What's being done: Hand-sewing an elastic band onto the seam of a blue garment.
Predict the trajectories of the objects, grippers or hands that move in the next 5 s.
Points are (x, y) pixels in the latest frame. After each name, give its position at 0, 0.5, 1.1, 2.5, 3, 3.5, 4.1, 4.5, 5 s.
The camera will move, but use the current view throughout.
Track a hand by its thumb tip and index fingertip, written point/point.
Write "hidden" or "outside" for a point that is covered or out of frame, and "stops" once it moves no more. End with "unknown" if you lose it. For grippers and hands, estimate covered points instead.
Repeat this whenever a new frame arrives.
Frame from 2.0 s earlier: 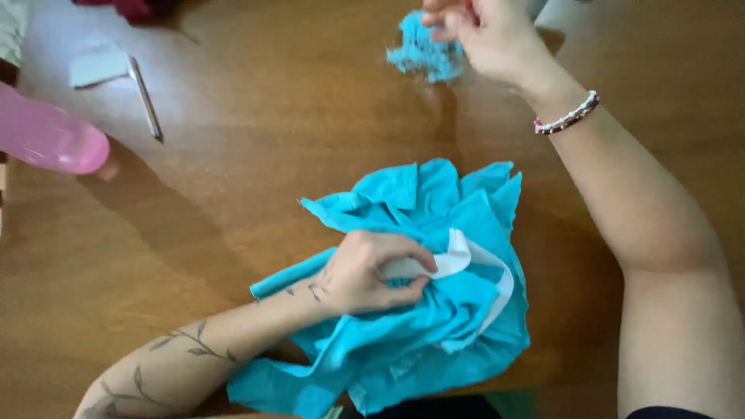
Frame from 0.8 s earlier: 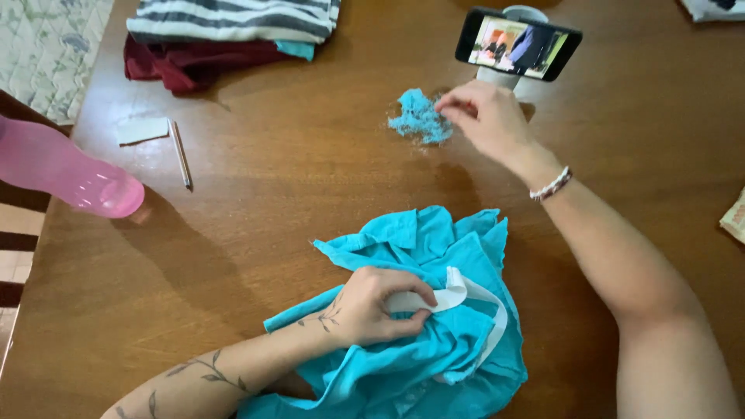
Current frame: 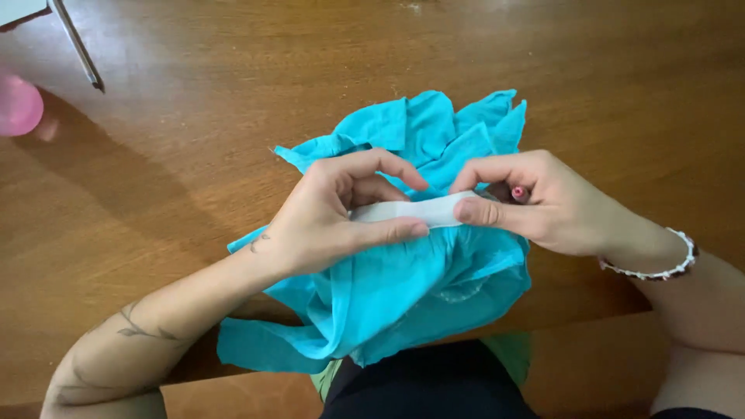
turquoise garment: (402, 239) (408, 233) (405, 232) (413, 237) (415, 239) (419, 236) (418, 237) (420, 246) (410, 242)
white elastic band: (428, 212) (445, 210) (437, 215) (435, 200) (423, 193) (428, 192) (414, 184) (418, 196) (407, 186)
red seam ripper: (519, 193) (554, 199) (559, 213) (546, 218) (558, 193) (548, 181) (540, 194) (538, 190) (624, 136)
left hand: (419, 233)/(420, 190) (404, 231)/(388, 215) (434, 250)/(439, 207) (434, 236)/(441, 213) (435, 237)/(426, 207) (415, 223)/(422, 204) (428, 220)/(426, 200) (435, 233)/(422, 217) (421, 218)/(414, 205)
right hand: (457, 210)/(457, 223) (496, 208)/(491, 226) (485, 233)/(475, 214) (468, 230)/(465, 212) (484, 192)/(486, 201) (494, 178)/(487, 200) (485, 219)/(479, 229) (483, 198)/(481, 218) (565, 142)/(574, 160)

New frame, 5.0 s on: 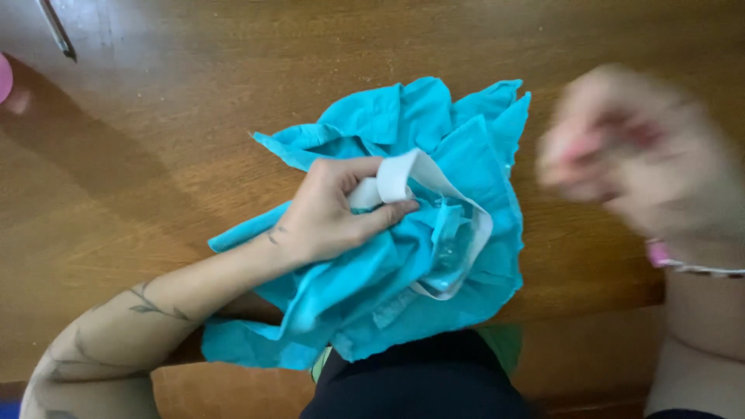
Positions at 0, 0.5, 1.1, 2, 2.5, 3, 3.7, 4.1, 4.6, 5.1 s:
turquoise garment: (402, 233) (407, 230) (392, 201) (395, 209) (395, 198) (394, 242) (392, 247) (395, 244) (395, 237) (392, 245)
white elastic band: (400, 175) (394, 162) (425, 272) (429, 272) (431, 272) (428, 268) (427, 265) (426, 262) (441, 255) (447, 257)
red seam ripper: (634, 134) (558, 163) (507, 270) (512, 280) (510, 239) (493, 209) (489, 186) (498, 206) (574, 214) (504, 221)
left hand: (414, 209)/(407, 194) (414, 215)/(422, 173) (384, 281)/(384, 278) (395, 273)/(385, 261) (411, 231)/(403, 240) (412, 225)/(392, 188) (408, 223)/(388, 206) (398, 222)/(397, 204) (409, 211)/(405, 198) (431, 227)/(429, 196)
right hand: (570, 136)/(578, 157) (469, 188)/(466, 176) (454, 261)/(443, 259) (451, 254)/(436, 239) (437, 235)/(433, 221) (438, 209)/(434, 207) (438, 183)/(442, 194) (448, 199)/(451, 221) (562, 186)/(516, 196) (451, 216)/(483, 216)

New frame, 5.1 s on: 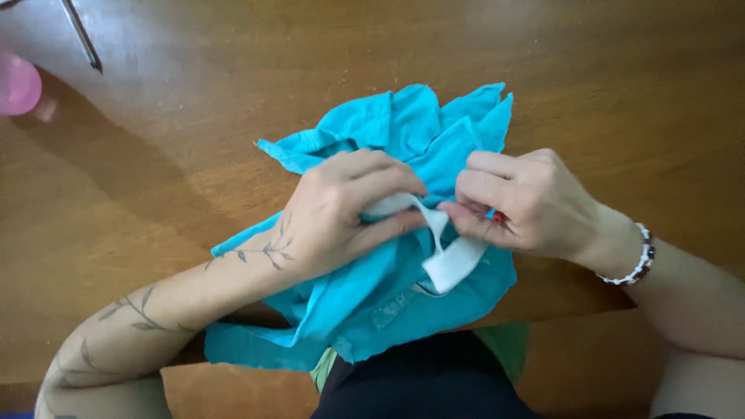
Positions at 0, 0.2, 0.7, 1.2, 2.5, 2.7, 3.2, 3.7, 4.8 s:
turquoise garment: (390, 239) (390, 243) (394, 234) (394, 235) (394, 250) (388, 246) (381, 235) (372, 228) (366, 235)
white elastic band: (442, 250) (441, 249) (439, 231) (440, 231) (457, 259) (447, 252) (441, 215) (407, 190) (447, 232)
red seam ripper: (498, 216) (510, 215) (577, 175) (561, 153) (526, 196) (542, 178) (597, 141) hidden (476, 141)
left hand: (426, 220)/(424, 191) (418, 220)/(429, 203) (401, 198)/(407, 184) (411, 198)/(424, 172) (411, 205)/(422, 202) (408, 203)/(414, 193) (379, 181)/(387, 173) (331, 158)/(331, 171) (398, 167)/(418, 114)
right hand: (447, 211)/(479, 212) (447, 213)/(501, 220) (499, 155)/(566, 187) (511, 142)/(518, 165) (460, 186)/(524, 212) (471, 177)/(533, 203) (516, 141)/(567, 184) outside (403, 154)/(393, 148)

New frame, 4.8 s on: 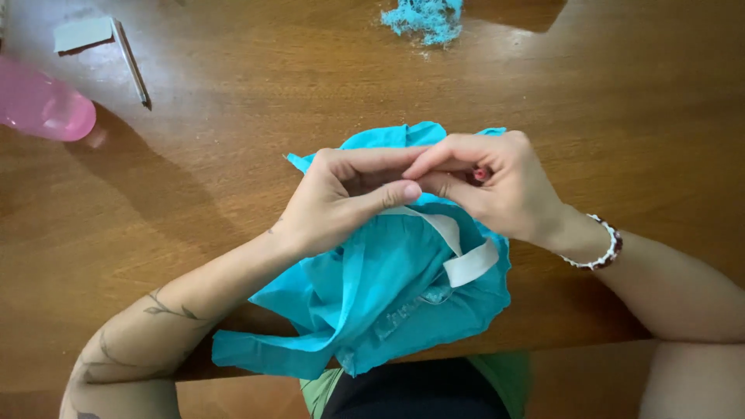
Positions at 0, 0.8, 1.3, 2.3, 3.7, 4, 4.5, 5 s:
turquoise garment: (384, 256) (384, 256) (384, 256) (373, 261) (407, 272) (409, 260) (407, 275) (410, 262)
white elastic band: (459, 254) (459, 254) (459, 254) (409, 225) (442, 245) (439, 233) (432, 240) (470, 231)
red seam ripper: (480, 175) (531, 142) (490, 148) (487, 211) (570, 218) (583, 211) (506, 253) (564, 224)
left hand: (414, 193)/(431, 151) (395, 162)/(392, 159) (402, 193)/(417, 155) (367, 243)/(377, 231) (357, 292)/(309, 280) (338, 274)/(290, 259) (441, 274)/(444, 239) (409, 249)/(374, 245)
right hand: (417, 184)/(409, 178) (443, 150)/(444, 137) (444, 131)/(429, 133) (441, 238)/(464, 249) (521, 228)/(508, 231) (533, 217)/(517, 230) (458, 255)/(449, 241) (504, 243)/(501, 230)

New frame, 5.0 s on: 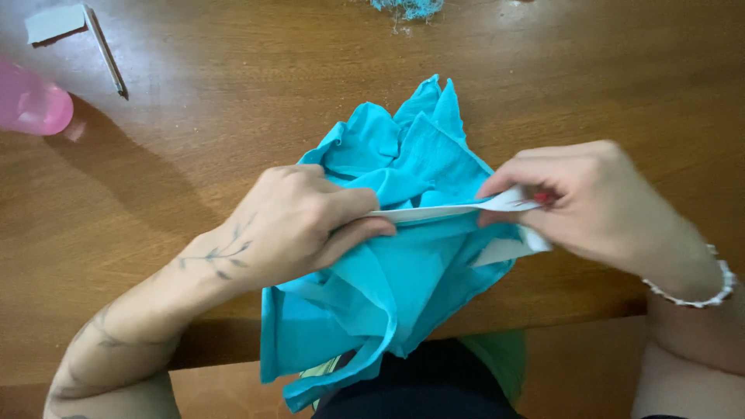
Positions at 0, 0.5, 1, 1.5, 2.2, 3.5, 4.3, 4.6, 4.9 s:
turquoise garment: (390, 244) (393, 230) (377, 238) (377, 232) (390, 230) (385, 235) (384, 233) (384, 233) (379, 240)
white elastic band: (448, 211) (461, 191) (441, 235) (429, 242) (433, 242) (447, 244) (436, 235) (439, 232) (436, 251)
red seam ripper: (544, 199) (562, 181) (515, 248) (505, 244) (575, 202) (487, 229) (551, 161) (534, 108) outside
left hand: (386, 231)/(351, 228) (388, 205)/(345, 215) (385, 215)/(395, 210) (394, 232)/(399, 216) (398, 209)/(418, 201) (408, 224)/(420, 206) (395, 200)/(398, 184) (401, 206)/(407, 193) (396, 220)/(406, 206)
right hand: (484, 222)/(481, 208) (483, 203)/(489, 193) (473, 242)/(460, 204) (447, 230)/(437, 217) (517, 192)/(514, 187) (457, 201)/(437, 208) (489, 161)/(477, 163) (455, 129)/(453, 119) (416, 5)/(413, 2)

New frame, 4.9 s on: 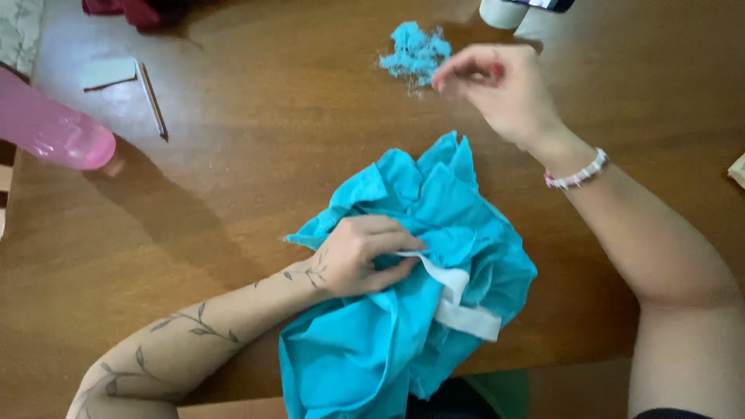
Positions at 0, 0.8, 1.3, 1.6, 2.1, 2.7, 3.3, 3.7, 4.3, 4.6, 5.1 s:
turquoise garment: (402, 279) (396, 276) (404, 278) (406, 275) (402, 282) (409, 276) (405, 274) (437, 246) (439, 235) (435, 235) (425, 239)
white elastic band: (454, 291) (448, 298) (451, 300) (452, 300) (451, 299) (451, 294) (444, 244) (485, 204) (444, 264) (440, 273) (449, 251)
red seam ripper: (495, 71) (470, 24) (489, 43) (493, 37) (525, 48) hidden hidden (606, 209) (509, 313) (499, 326) (516, 256)
left hand: (416, 261)/(426, 248) (413, 266)/(423, 251) (418, 263)/(424, 253) (415, 267)/(426, 255) (418, 262)/(424, 254) (418, 251)/(423, 246) (392, 235)/(394, 237) (395, 218)/(368, 231) (404, 250)/(406, 248) (404, 259)/(398, 264) (407, 254)/(402, 256)
right hand: (436, 83)/(434, 80) (439, 17)/(434, 8) (466, 35)/(450, 26) (467, 20)/(453, 35) (492, 38)/(487, 50) (457, 213)/(450, 186) (477, 238)/(458, 228) (575, 167)/(545, 173) (504, 269)/(485, 260) (486, 287)/(482, 287) (473, 253)/(471, 228)

